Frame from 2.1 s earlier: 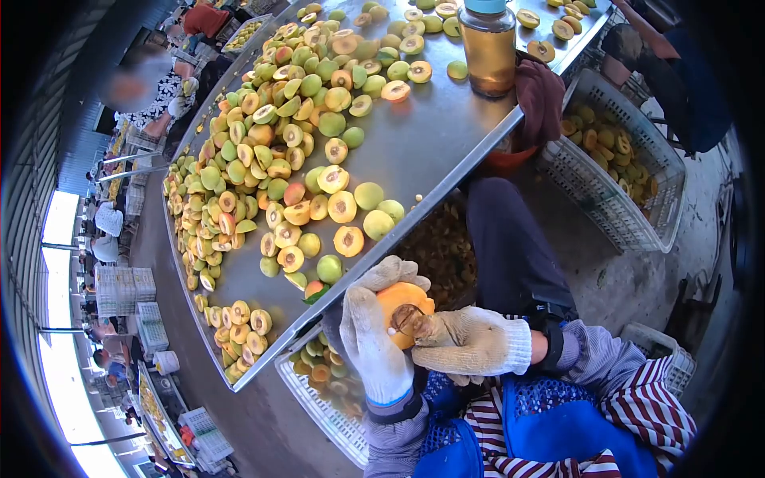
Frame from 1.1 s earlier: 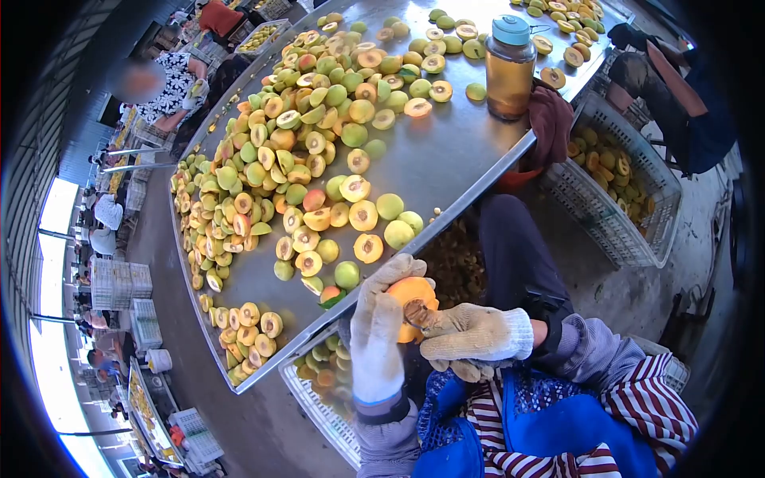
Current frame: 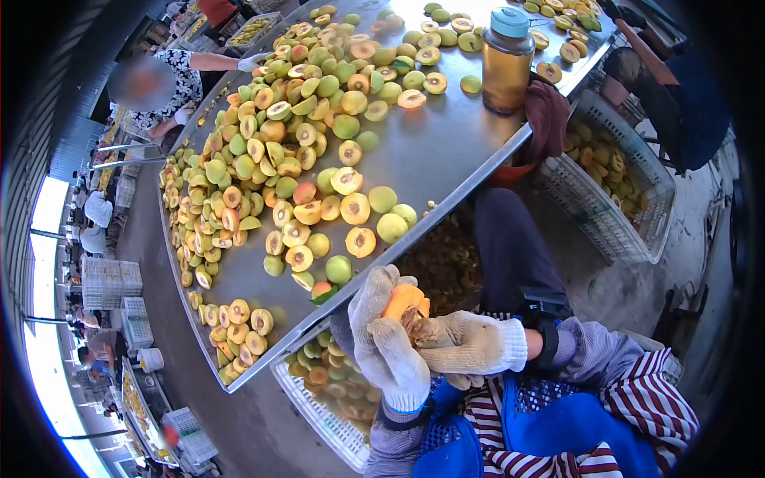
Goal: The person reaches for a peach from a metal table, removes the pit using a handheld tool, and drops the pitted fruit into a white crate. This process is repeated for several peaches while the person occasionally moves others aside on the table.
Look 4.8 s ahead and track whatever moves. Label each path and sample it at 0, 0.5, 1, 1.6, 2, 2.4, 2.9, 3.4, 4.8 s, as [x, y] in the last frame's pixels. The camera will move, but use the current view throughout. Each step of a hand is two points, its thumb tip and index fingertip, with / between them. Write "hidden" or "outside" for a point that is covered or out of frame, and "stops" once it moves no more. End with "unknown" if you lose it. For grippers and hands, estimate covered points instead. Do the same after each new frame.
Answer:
metal loop pitting tool: [417, 325] [428, 323] [434, 314] [434, 322] [430, 323] [439, 324] [443, 343] [427, 300] [436, 346]
orange peach half: [406, 310] [413, 294] [422, 288] [427, 301] [420, 305] [428, 294] [427, 281] [408, 290] [399, 293]
left hand: [377, 326]/[378, 277] [392, 292]/[390, 258] [401, 282]/[402, 250] [380, 293]/[407, 261] [382, 292]/[421, 257] [406, 290]/[417, 259] [386, 252]/[415, 236] [361, 274]/[392, 244] [341, 279]/[387, 249]
right hand: [417, 356]/[425, 372] [438, 348]/[453, 374] [441, 337]/[459, 359] [451, 344]/[468, 364] [447, 342]/[464, 366] [451, 346]/[469, 369] [473, 375]/[489, 384] [429, 330]/[431, 339] [455, 377]/[479, 390]

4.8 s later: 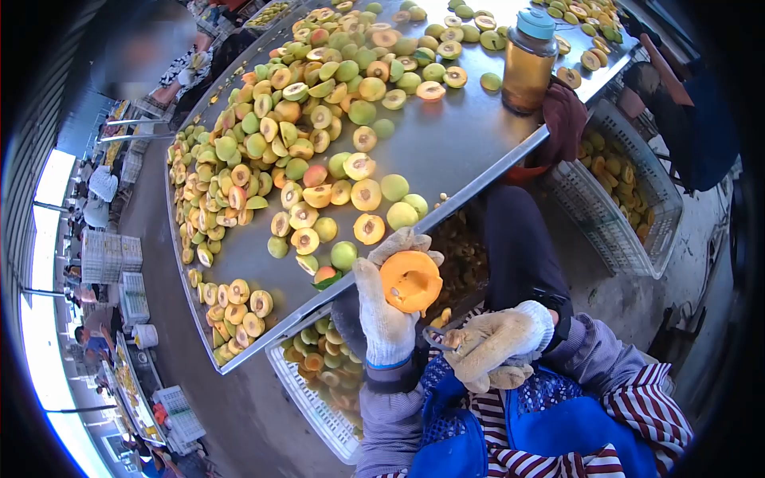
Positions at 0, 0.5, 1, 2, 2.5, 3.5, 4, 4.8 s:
metal loop pitting tool: [445, 339] [418, 323] [420, 303] [393, 336] [360, 370] [343, 416] [331, 419] [340, 414]
red-skinned peach half: [369, 228] [369, 228] [369, 222] [384, 216] stops
left hand: [352, 263]/[401, 236] [316, 315]/[301, 308] [383, 226]/[352, 215] [334, 368]/[331, 366] [355, 391]/[355, 388] [402, 383]/[384, 374] [402, 386]/[383, 374] [404, 359]/[381, 349]
right hand: [462, 372]/[484, 387] [425, 354]/[445, 361] [425, 338]/[436, 344] [405, 358]/[413, 361] [379, 383]/[384, 388] [360, 423]/[368, 427] [346, 425]/[355, 428] [350, 419]/[358, 420]

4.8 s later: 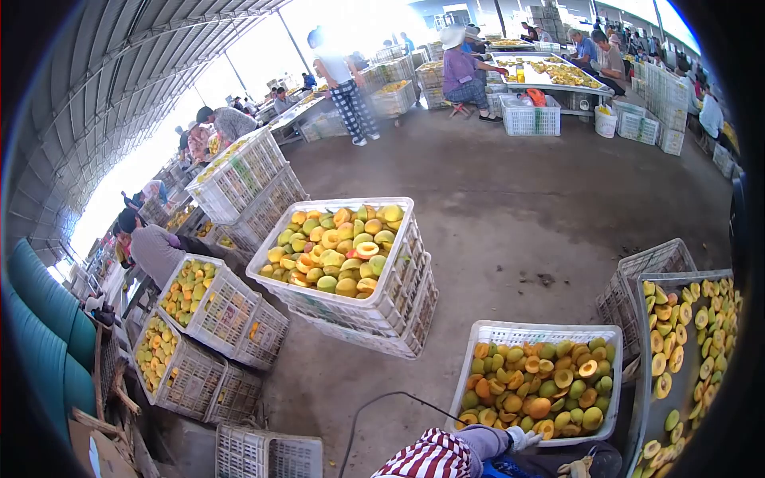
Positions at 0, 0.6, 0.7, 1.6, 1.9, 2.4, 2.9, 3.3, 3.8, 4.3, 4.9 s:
metal loop pitting tool: [588, 460] [589, 471] [589, 471] outside hidden hidden hidden hidden hidden hidden hidden
left hand: [521, 446]/[545, 432] [518, 447]/[544, 432] [519, 445]/[545, 431] [568, 441]/[566, 437] unknown
right hand: [576, 462]/[570, 469] [575, 475]/outside [575, 476]/outside outside unknown

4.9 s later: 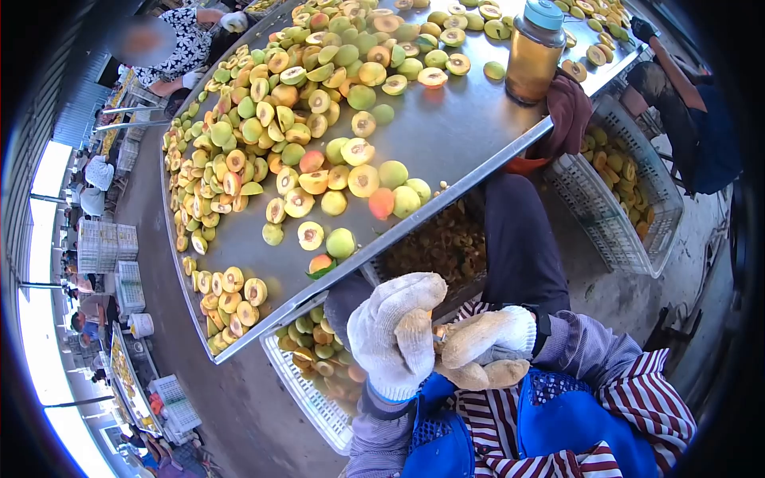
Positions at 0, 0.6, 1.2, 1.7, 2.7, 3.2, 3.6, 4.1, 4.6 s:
metal loop pitting tool: [441, 333] [434, 323] [427, 342] [430, 333] [384, 333] [369, 332] [361, 338] [386, 321] [423, 302]
yellow peach half: [426, 309] [426, 303] [422, 332] [407, 318] hidden hidden hidden hidden hidden
yellow peach half: [310, 235] [310, 235] [310, 235] [310, 235] [305, 289] [295, 333] [323, 337] [371, 315] [420, 293]
left hand: [417, 300]/[426, 284] [408, 284]/[434, 280] [394, 306]/[440, 305] [366, 275]/[412, 284] [311, 284]/[307, 265] [306, 329]/[297, 312] [320, 327]/[320, 302] [331, 318]/[355, 282] [382, 274]/[409, 249]
right hand: [442, 342]/[460, 374] [435, 338]/[454, 370] [444, 349]/[456, 369] [453, 339]/[454, 368] [413, 308]/[406, 304] [378, 345]/[375, 337] [368, 370]/[370, 349] [393, 355]/[388, 323] [424, 336]/[433, 355]

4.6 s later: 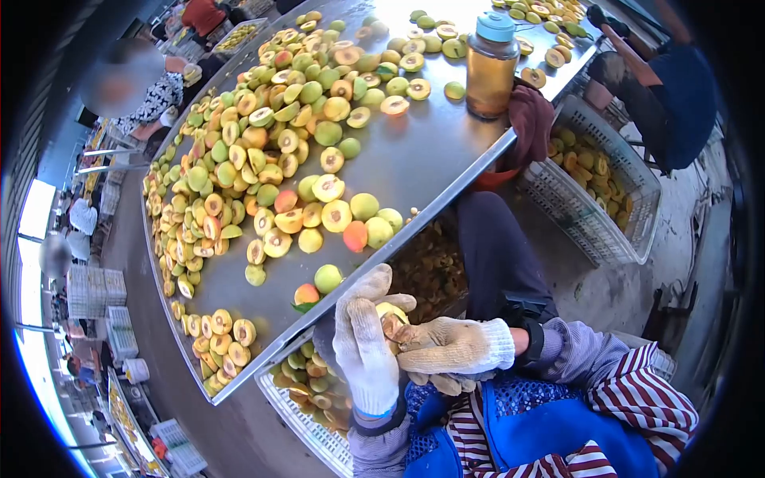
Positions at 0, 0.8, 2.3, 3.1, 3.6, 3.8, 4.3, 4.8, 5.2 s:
metal loop pitting tool: [398, 329] [456, 320] [432, 347] [392, 338] [386, 320] [388, 313] [399, 323] [392, 323] [395, 332]
yellow peach half: [391, 320] [476, 301] [433, 323] hidden hidden hidden hidden hidden hidden
green peach half: [327, 278] [327, 278] [327, 278] [327, 278] [317, 264] [318, 272] [366, 304] [379, 317] [392, 318]
left hand: [352, 307]/[378, 280] [462, 296]/[453, 271] [418, 317]/[434, 298] [304, 324]/[294, 317] [332, 261]/[317, 256] [305, 262]/[310, 239] [385, 294]/[355, 270] [332, 307]/[362, 282] [353, 307]/[379, 292]
right hand: [402, 360]/[415, 377] [462, 344]/[463, 371] [438, 361]/[455, 384] [404, 362]/[426, 378] [394, 349]/[411, 357] [396, 340]/[410, 346] [403, 348]/[411, 335] [401, 355]/[401, 349] [405, 366]/[426, 378]

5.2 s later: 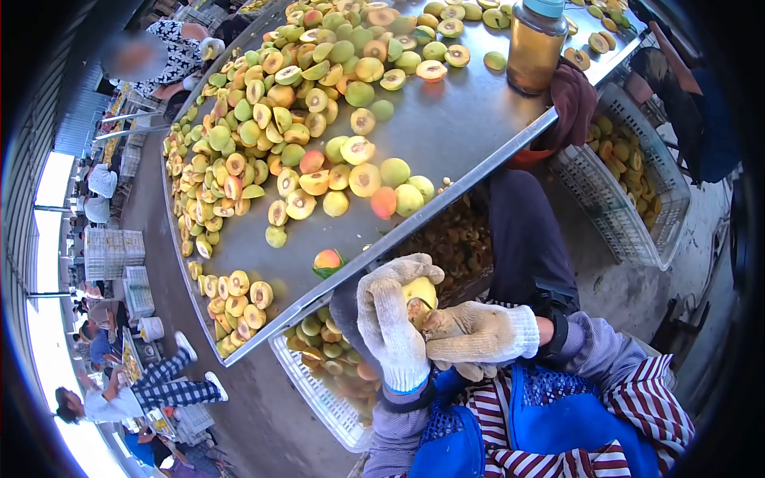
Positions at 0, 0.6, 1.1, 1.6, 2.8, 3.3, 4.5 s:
metal loop pitting tool: [421, 312] [423, 319] [441, 327] [431, 322] [412, 273] [416, 294] [458, 354]
red-skinned peach half: [384, 202] [384, 202] [384, 202] [384, 202] [375, 243] [403, 288] [464, 334]
green peach half: [418, 296] [422, 303] [435, 303] [368, 314] hidden hidden hidden
left hand: [381, 285]/[408, 269] [386, 277]/[424, 270] [403, 284]/[434, 274] [321, 293]/[358, 281] [336, 227]/[374, 208] [359, 280]/[391, 247] [455, 324]/[458, 303]
right hand: [427, 349]/[446, 362] [431, 357]/[451, 372] [449, 353]/[467, 376] [454, 349]/[463, 370] [431, 304]/[428, 289] [428, 329]/[437, 303] [470, 342]/[483, 383]

